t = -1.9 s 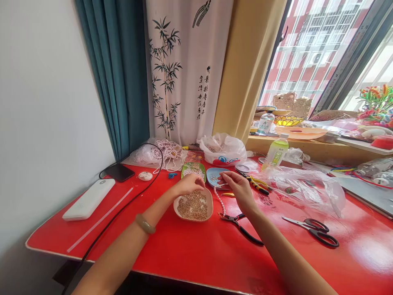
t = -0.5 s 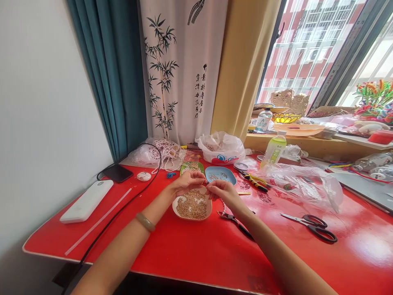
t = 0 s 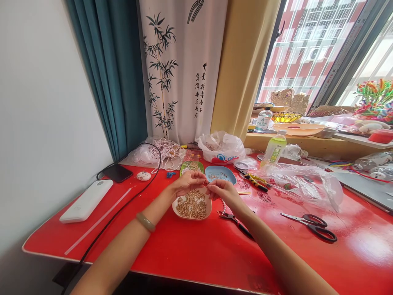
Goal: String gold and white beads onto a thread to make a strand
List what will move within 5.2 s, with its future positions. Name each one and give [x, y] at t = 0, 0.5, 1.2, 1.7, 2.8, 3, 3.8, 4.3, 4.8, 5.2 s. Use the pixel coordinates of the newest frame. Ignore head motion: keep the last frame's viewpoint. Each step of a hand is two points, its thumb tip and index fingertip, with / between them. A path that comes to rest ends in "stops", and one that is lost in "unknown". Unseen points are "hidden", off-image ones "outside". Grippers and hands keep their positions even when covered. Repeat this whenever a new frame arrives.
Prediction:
left hand: [205, 182]/[205, 179] [206, 182]/[206, 180] [207, 182]/[206, 181] [206, 179]/[205, 179] [179, 175]/[184, 176] [182, 176]/[188, 178] [189, 181]/[201, 182] [189, 181]/[196, 182] [187, 178]/[195, 179] [180, 178]/[188, 181]

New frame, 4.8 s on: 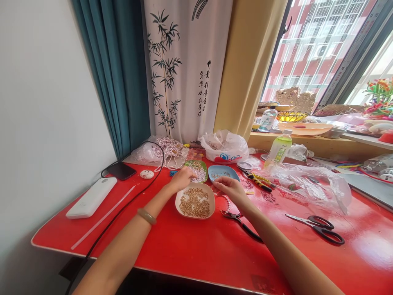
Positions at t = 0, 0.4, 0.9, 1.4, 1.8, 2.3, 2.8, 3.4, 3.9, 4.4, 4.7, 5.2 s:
strand of white and gold beads: [227, 198] [226, 199] [225, 199] [226, 199] [215, 196] [230, 205] [230, 205] [229, 206] [221, 197] [227, 200] stops
left hand: [191, 177]/[199, 179] [183, 177]/[191, 180] [186, 179]/[190, 181] [190, 179]/[191, 179] [203, 174]/[204, 175] [208, 179]/[209, 177] [208, 179]/[208, 176] [209, 180]/[210, 179] [210, 182]/[211, 181] [210, 178]/[209, 177] [208, 175]/[207, 173] [202, 202]/[206, 199]

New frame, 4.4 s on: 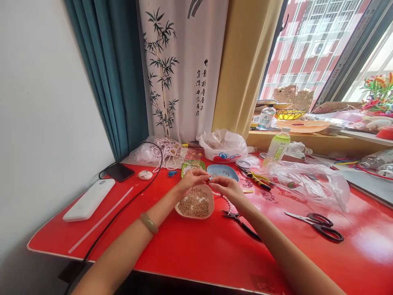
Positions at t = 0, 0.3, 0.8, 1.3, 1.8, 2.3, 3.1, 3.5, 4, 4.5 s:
left hand: [208, 177]/[208, 177] [206, 174]/[205, 173] [201, 202]/[205, 199] [205, 198]/[206, 198] [204, 179]/[204, 175] [205, 179]/[205, 176] [205, 179]/[206, 177] [206, 179]/[208, 175] [209, 177]/[209, 177] [219, 188]/[221, 187]
right hand: [211, 184]/[209, 186] [214, 180]/[214, 185] [215, 179]/[215, 182] [215, 179]/[215, 184] [211, 185]/[212, 190] [211, 187]/[211, 191] [211, 187]/[212, 191] [210, 185]/[211, 189] [211, 185]/[210, 189] [218, 177]/[219, 181]

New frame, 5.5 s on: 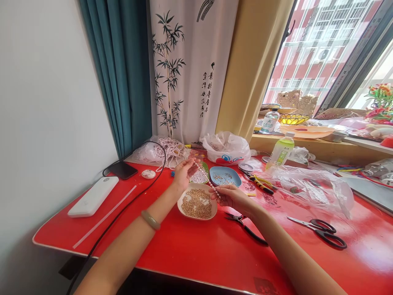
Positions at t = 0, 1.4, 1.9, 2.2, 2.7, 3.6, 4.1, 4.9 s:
right hand: [216, 189]/[210, 192] [220, 186]/[215, 190] [219, 188]/[215, 193] [219, 186]/[216, 192] [219, 187]/[217, 192] [220, 188]/[218, 195] [219, 189]/[213, 194] [220, 189]/[217, 193]

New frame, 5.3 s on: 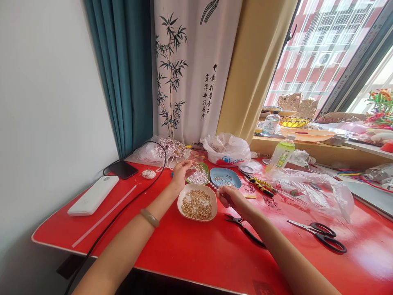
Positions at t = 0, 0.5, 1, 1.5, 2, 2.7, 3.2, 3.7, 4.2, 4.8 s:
left hand: [193, 163]/[193, 163] [193, 163]/[193, 163] [195, 164]/[195, 164] [195, 163]/[194, 163] [197, 164]/[196, 165] [199, 165]/[198, 166] [200, 166]/[200, 167] [202, 167]/[202, 168] [203, 167]/[202, 169] [206, 169]/[203, 171]

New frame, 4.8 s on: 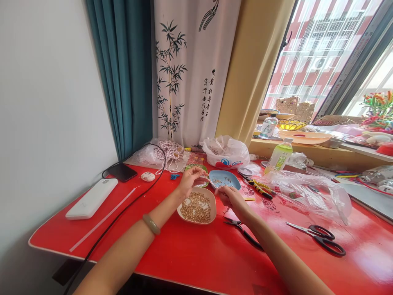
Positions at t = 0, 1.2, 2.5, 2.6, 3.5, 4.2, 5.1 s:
left hand: [204, 172]/[202, 173] [205, 173]/[203, 175] [208, 175]/[205, 178] [209, 177]/[207, 178] [211, 179]/[210, 181] [213, 181]/[212, 183] [214, 183]/[213, 185]

